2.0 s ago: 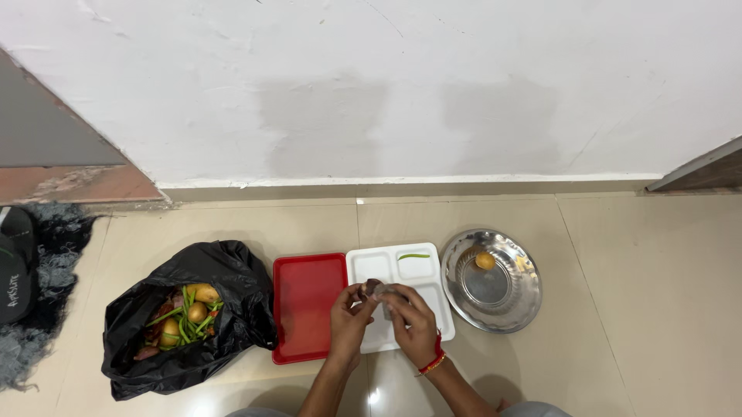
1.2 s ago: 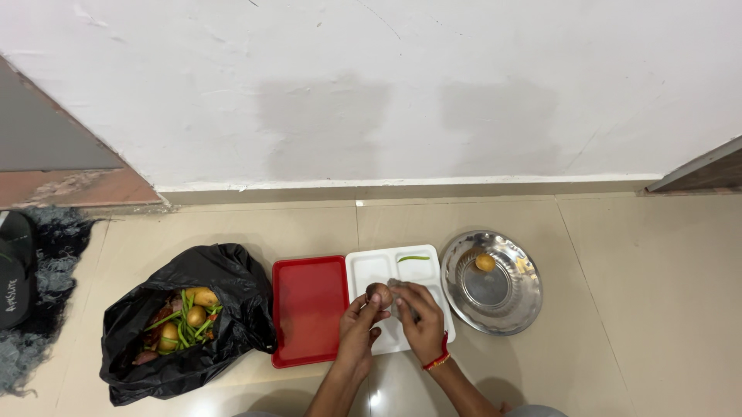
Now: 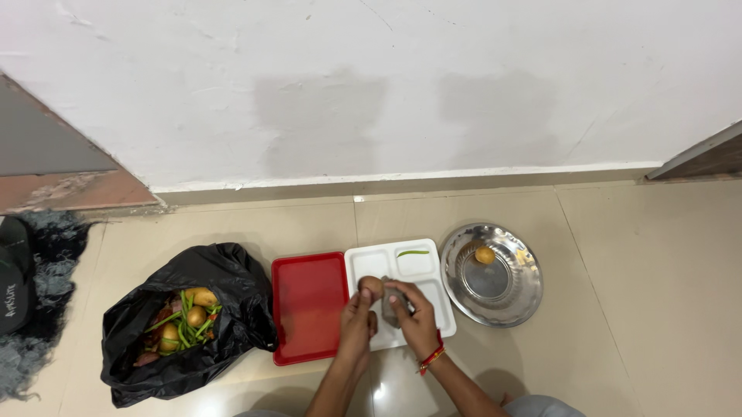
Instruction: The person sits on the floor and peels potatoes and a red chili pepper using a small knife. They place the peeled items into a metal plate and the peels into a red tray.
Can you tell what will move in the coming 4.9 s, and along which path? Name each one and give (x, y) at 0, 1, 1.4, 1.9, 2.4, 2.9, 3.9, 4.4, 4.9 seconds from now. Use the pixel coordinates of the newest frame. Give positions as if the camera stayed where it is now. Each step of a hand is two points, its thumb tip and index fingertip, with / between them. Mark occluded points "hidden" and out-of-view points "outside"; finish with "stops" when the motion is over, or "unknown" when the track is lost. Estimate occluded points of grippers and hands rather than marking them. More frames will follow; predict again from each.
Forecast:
brown onion: (370, 287) (364, 283) (366, 287) (373, 287) (379, 293) (368, 290) (370, 292) (370, 292) (444, 270)
grey cloth: (392, 303) (385, 309) (389, 307) (392, 303) (401, 297) (387, 293) (387, 292) (390, 309) (512, 264)
left hand: (364, 290)/(379, 293) (357, 284)/(377, 293) (361, 287)/(376, 291) (371, 288)/(383, 291) (379, 309)/(358, 267) (375, 300)/(367, 271) (380, 300)/(376, 274) (376, 300)/(372, 277) (449, 280)/(442, 258)
right hand: (392, 299)/(386, 284) (387, 300)/(384, 285) (388, 301)/(385, 288) (395, 298)/(391, 283) (404, 293)/(396, 284) (396, 307)/(380, 298) (394, 296)/(386, 287) (389, 298)/(384, 288) (509, 258)/(505, 245)

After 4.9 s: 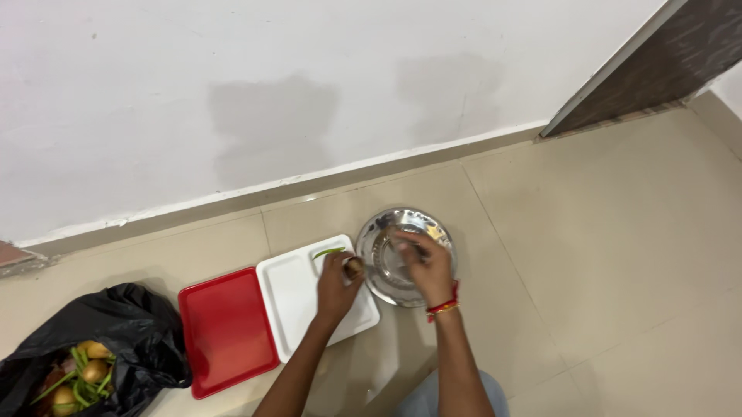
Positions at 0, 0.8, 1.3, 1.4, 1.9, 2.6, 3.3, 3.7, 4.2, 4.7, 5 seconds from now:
brown onion: (352, 268) (367, 259) (376, 254) stops
grey cloth: (406, 249) (358, 262) (285, 323) (286, 325) (296, 313) (298, 308) (286, 301) (280, 307) (280, 300) stops
small yellow potato: (94, 371) (94, 371) (94, 371) (94, 371) (88, 364) (78, 354) (280, 306) (272, 311) (277, 304) stops
left hand: (362, 276)/(351, 255) (279, 287)/(267, 283) (89, 377)/(73, 376) (101, 371)/(69, 362) (103, 367)/(75, 356) (99, 356)/(69, 352) (288, 315)/(278, 296) (282, 314)/(271, 293) (281, 311)/(274, 294) stops
right hand: (401, 244)/(397, 232) (353, 261)/(356, 235) (282, 320)/(279, 298) (283, 322)/(278, 301) (291, 311)/(289, 291) (297, 300)/(295, 282) (290, 303)/(272, 293) (289, 315)/(267, 309) (286, 302)/(272, 293) stops

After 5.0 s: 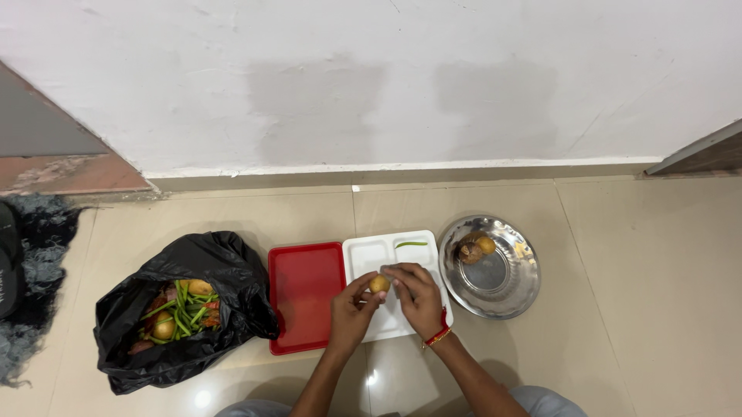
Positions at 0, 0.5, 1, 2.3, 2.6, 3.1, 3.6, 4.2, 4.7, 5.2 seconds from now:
left hand: (383, 295)/(376, 275) (374, 290)/(368, 270) (381, 293)/(375, 274) (368, 282)/(369, 269) (368, 282)/(370, 269) (368, 282)/(371, 271) (376, 287)/(378, 272) (386, 298)/(382, 274) (377, 296)/(374, 269) (371, 289)/(384, 279)
right hand: (396, 281)/(386, 269) (391, 294)/(373, 284) (398, 279)/(388, 266) (390, 299)/(372, 287) (391, 290)/(382, 276) (391, 285)/(383, 271) (394, 287)/(383, 274) (395, 283)/(386, 273) (395, 292)/(382, 284) (391, 286)/(383, 276)

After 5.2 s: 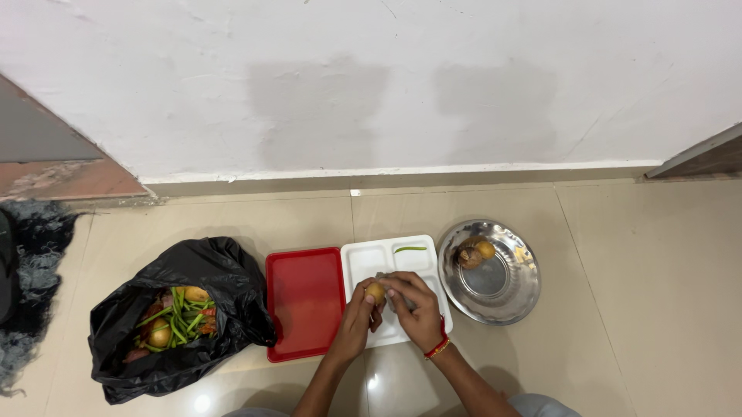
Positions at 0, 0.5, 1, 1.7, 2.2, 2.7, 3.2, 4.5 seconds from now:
left hand: (369, 292)/(382, 283) (361, 288)/(383, 290) (361, 285)/(379, 296) (355, 283)/(376, 281) (384, 302)/(383, 282) (383, 298)/(374, 278) (357, 284)/(380, 288) (360, 285)/(378, 291)
right hand: (389, 289)/(381, 279) (387, 295)/(377, 283) (385, 297)/(377, 285) (382, 304)/(372, 293) (395, 288)/(387, 281) (394, 294)/(382, 288) (386, 298)/(378, 288) (385, 293)/(377, 283)

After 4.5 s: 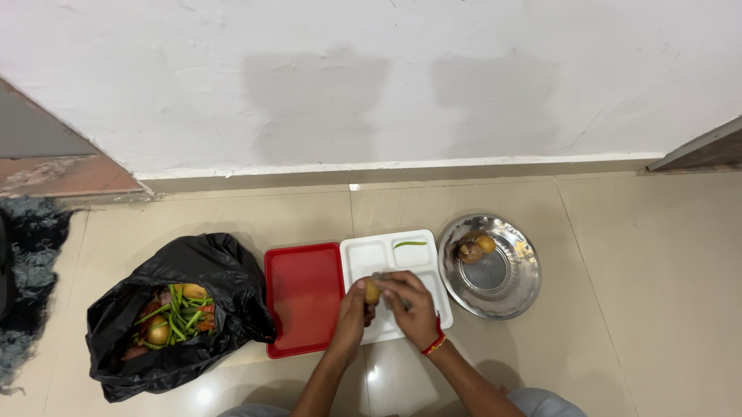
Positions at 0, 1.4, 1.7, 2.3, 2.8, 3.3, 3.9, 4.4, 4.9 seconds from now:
left hand: (360, 282)/(379, 287) (380, 295)/(368, 277) (382, 298)/(369, 280) (382, 295)/(372, 286) (364, 283)/(374, 282) (378, 296)/(374, 276) (379, 292)/(372, 272) (382, 295)/(374, 275) (382, 294)/(377, 276)

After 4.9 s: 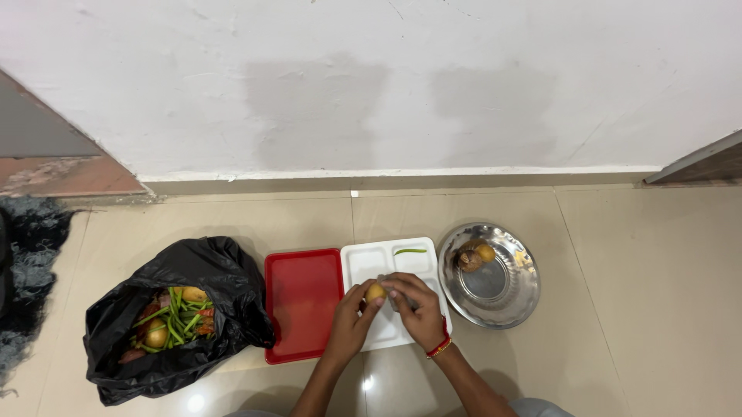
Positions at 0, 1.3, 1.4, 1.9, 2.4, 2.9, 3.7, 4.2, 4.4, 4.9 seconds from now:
grey cloth: (391, 290) (372, 293) (376, 291) (380, 293) (390, 292) (391, 293) (391, 292) stops
left hand: (381, 297)/(376, 280) (354, 284)/(371, 280) (360, 283)/(373, 282) (356, 288)/(374, 285) (368, 292)/(383, 286) (377, 298)/(374, 281) (375, 299)/(374, 280) (378, 298)/(374, 281) (369, 293)/(364, 271) (366, 289)/(380, 283)
right hand: (392, 291)/(385, 282) (382, 307)/(370, 297) (386, 300)/(375, 293) (385, 300)/(376, 292) (390, 293)/(385, 279) stops

